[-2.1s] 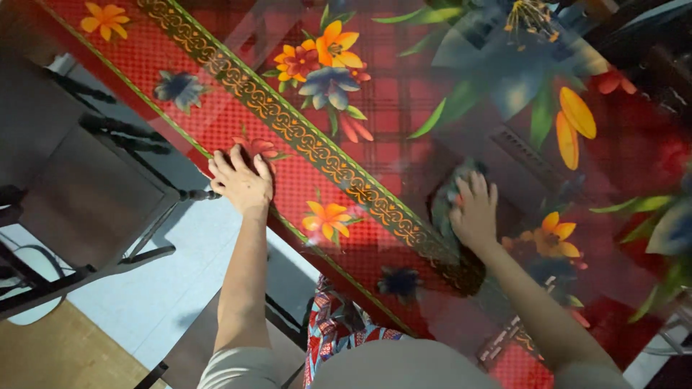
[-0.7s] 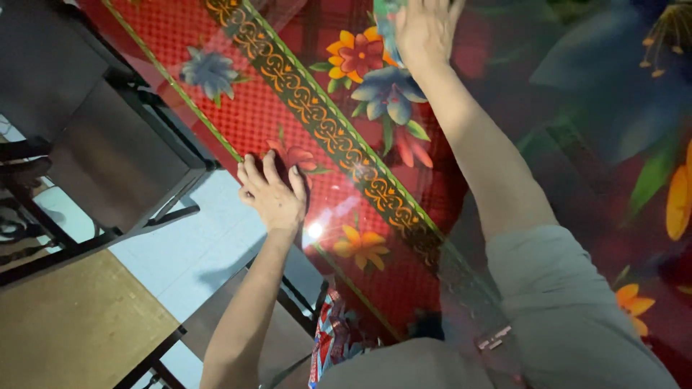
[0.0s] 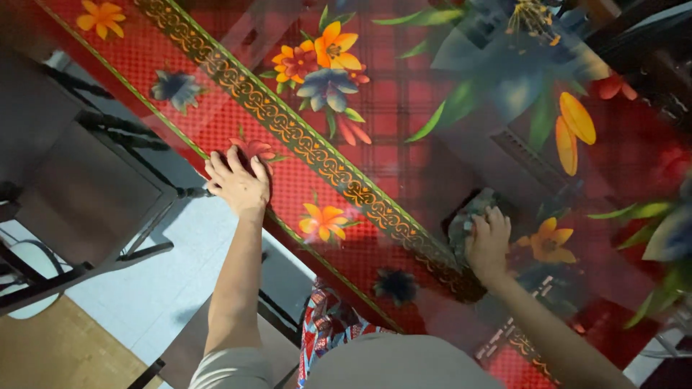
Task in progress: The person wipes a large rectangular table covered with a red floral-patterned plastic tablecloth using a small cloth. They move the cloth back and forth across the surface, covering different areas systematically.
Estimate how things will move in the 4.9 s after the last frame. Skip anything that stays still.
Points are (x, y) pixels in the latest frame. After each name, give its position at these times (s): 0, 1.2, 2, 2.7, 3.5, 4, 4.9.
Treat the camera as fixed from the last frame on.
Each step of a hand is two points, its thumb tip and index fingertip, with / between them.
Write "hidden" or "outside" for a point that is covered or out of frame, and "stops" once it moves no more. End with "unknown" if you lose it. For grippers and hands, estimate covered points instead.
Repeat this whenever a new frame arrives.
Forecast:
small multicolored checkered cloth: (474, 225) (336, 39) (561, 210) (519, 162) (315, 158) (349, 152) (323, 62)
left hand: (256, 159)/(235, 150) (266, 161)/(245, 150) (251, 168)/(229, 160) (284, 189)/(261, 178) (289, 203)/(266, 192) (348, 192)/(335, 168) (377, 70)/(368, 40)
right hand: (473, 232)/(474, 217) (331, 34)/(334, 17) (558, 213)/(578, 191) (512, 162)/(544, 159) (312, 168)/(308, 142) (354, 158)/(352, 141) (461, 145)/(476, 134)

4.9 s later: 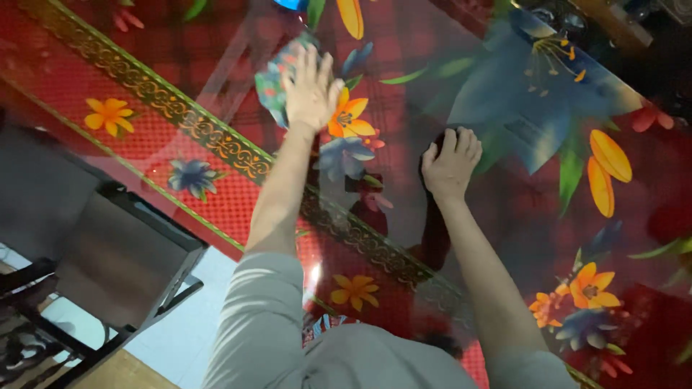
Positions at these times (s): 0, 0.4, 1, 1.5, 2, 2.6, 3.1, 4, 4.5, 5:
small multicolored checkered cloth: (288, 81) (341, 189) (284, 63) (291, 68) (301, 177) (244, 42) (307, 152) (221, 40) (266, 104) (301, 164)
left hand: (341, 82)/(329, 55) (370, 205)/(377, 186) (281, 73)/(267, 39) (295, 92)/(287, 55) (321, 200)/(291, 176) (260, 60)/(231, 35) (313, 182)/(296, 156) (229, 52)/(201, 29) (281, 136)/(256, 109) (303, 190)/(285, 163)
right hand: (436, 145)/(449, 132) (441, 144)/(455, 132) (446, 150)/(457, 138) (448, 144)/(459, 138) (456, 144)/(469, 133) (457, 145)/(469, 134) (456, 139)/(471, 127) (466, 146)/(478, 139) (464, 142)/(476, 133) (468, 147)/(480, 136)

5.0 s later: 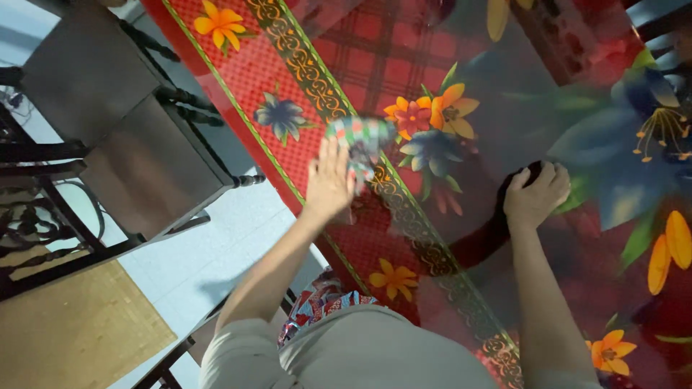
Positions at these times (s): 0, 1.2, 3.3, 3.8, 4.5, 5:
small multicolored checkered cloth: (358, 146) (352, 159) (470, 259) outside (668, 164) outside
left hand: (353, 171)/(343, 141) (357, 190)/(341, 163) (462, 179)/(476, 163) (477, 119)/(480, 78) (500, 117)/(502, 82) (503, 124)/(507, 87)
right hand: (530, 171)/(546, 164) (530, 156)/(545, 153) (429, 247)/(456, 235) (689, 288)/outside (633, 162)/(674, 136) outside

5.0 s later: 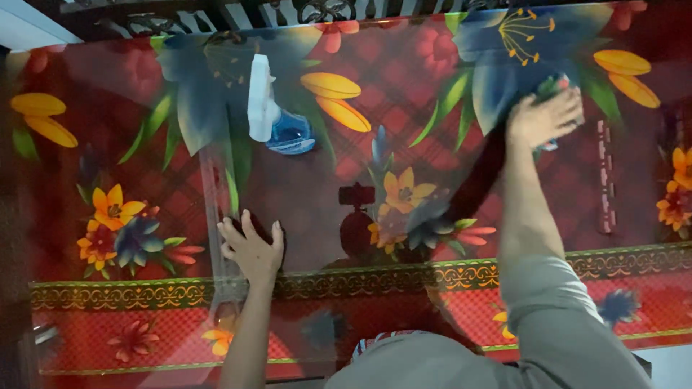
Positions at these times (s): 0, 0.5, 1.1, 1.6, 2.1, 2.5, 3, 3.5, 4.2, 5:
small multicolored checkered cloth: (551, 106) (364, 114) (514, 201) (403, 260) (398, 147) (423, 55) (245, 123) (483, 5) (214, 52) (457, 20)
blue spray bottle with white trigger: (280, 123) (280, 123) (233, 139) (409, 150) (555, 197) stops
left hand: (275, 225)/(245, 214) (274, 232)/(242, 221) (263, 151)/(224, 126) (433, 177)/(399, 157) (372, 174)/(357, 153) (238, 179)/(209, 165) (231, 182)/(204, 168) (224, 180)/(199, 167) (224, 177)/(200, 164) (217, 179)/(194, 166)
right hand: (531, 98)/(570, 87) (347, 126)/(351, 97) (490, 209)/(509, 185) (384, 279)/(387, 256) (360, 183)/(367, 148) (386, 54)/(416, 26) (237, 142)/(222, 117) (468, 18)/outside (204, 68)/(198, 39) (437, 33)/(457, 2)

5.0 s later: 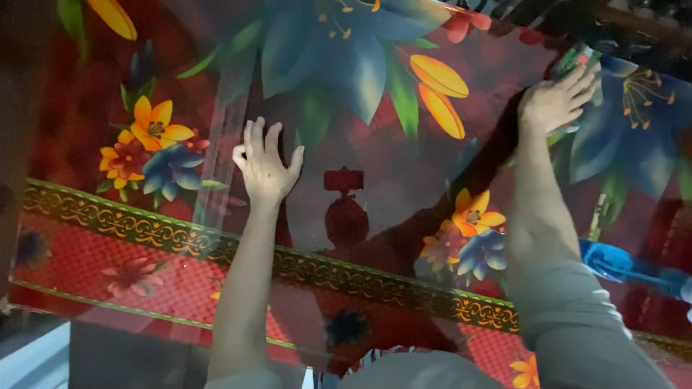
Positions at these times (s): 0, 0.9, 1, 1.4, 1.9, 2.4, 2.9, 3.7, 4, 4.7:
small multicolored checkered cloth: (576, 80) (377, 86) (424, 89) (534, 133) (346, 144) (548, 179) (354, 221) (370, 220) (505, 289) (368, 250)
left hand: (301, 148)/(280, 126) (304, 151)/(284, 127) (304, 151)/(284, 126) (307, 153)/(288, 131) (305, 154)/(287, 132) (319, 163)/(301, 142) (324, 177)/(304, 152) (324, 179)/(308, 155) (324, 180)/(311, 156) (309, 224)/(302, 199)
right hand: (551, 84)/(584, 64) (362, 108)/(360, 73) (408, 114)/(421, 69) (502, 133)/(538, 113) (338, 158)/(332, 134) (514, 181)/(547, 164) (332, 237)/(346, 209) (345, 235)/(359, 210) (478, 294)/(498, 274) (347, 251)/(360, 239)

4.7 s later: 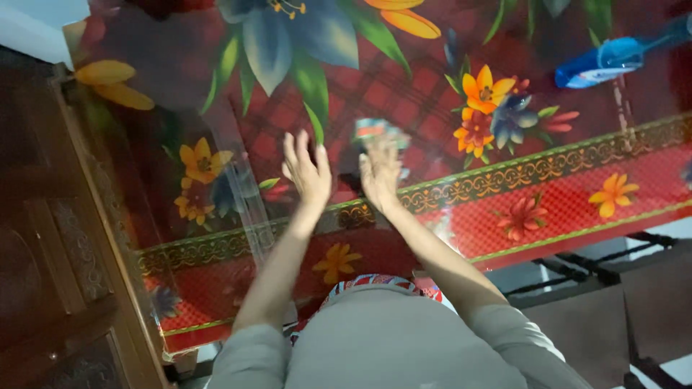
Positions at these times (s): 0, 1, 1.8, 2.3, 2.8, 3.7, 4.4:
small multicolored checkered cloth: (382, 143) (315, 57) (115, 150) (137, 86) (165, 8) outside (87, 100)
left hand: (322, 147)/(304, 132) (336, 77)/(325, 44) (125, 144)/(97, 138) unknown
right hand: (365, 154)/(371, 139) (415, 76)/(429, 65) (403, 75)/(416, 62) (408, 77)/(421, 65) (391, 59)/(403, 44) (389, 55)/(402, 40) (393, 60)/(403, 47)

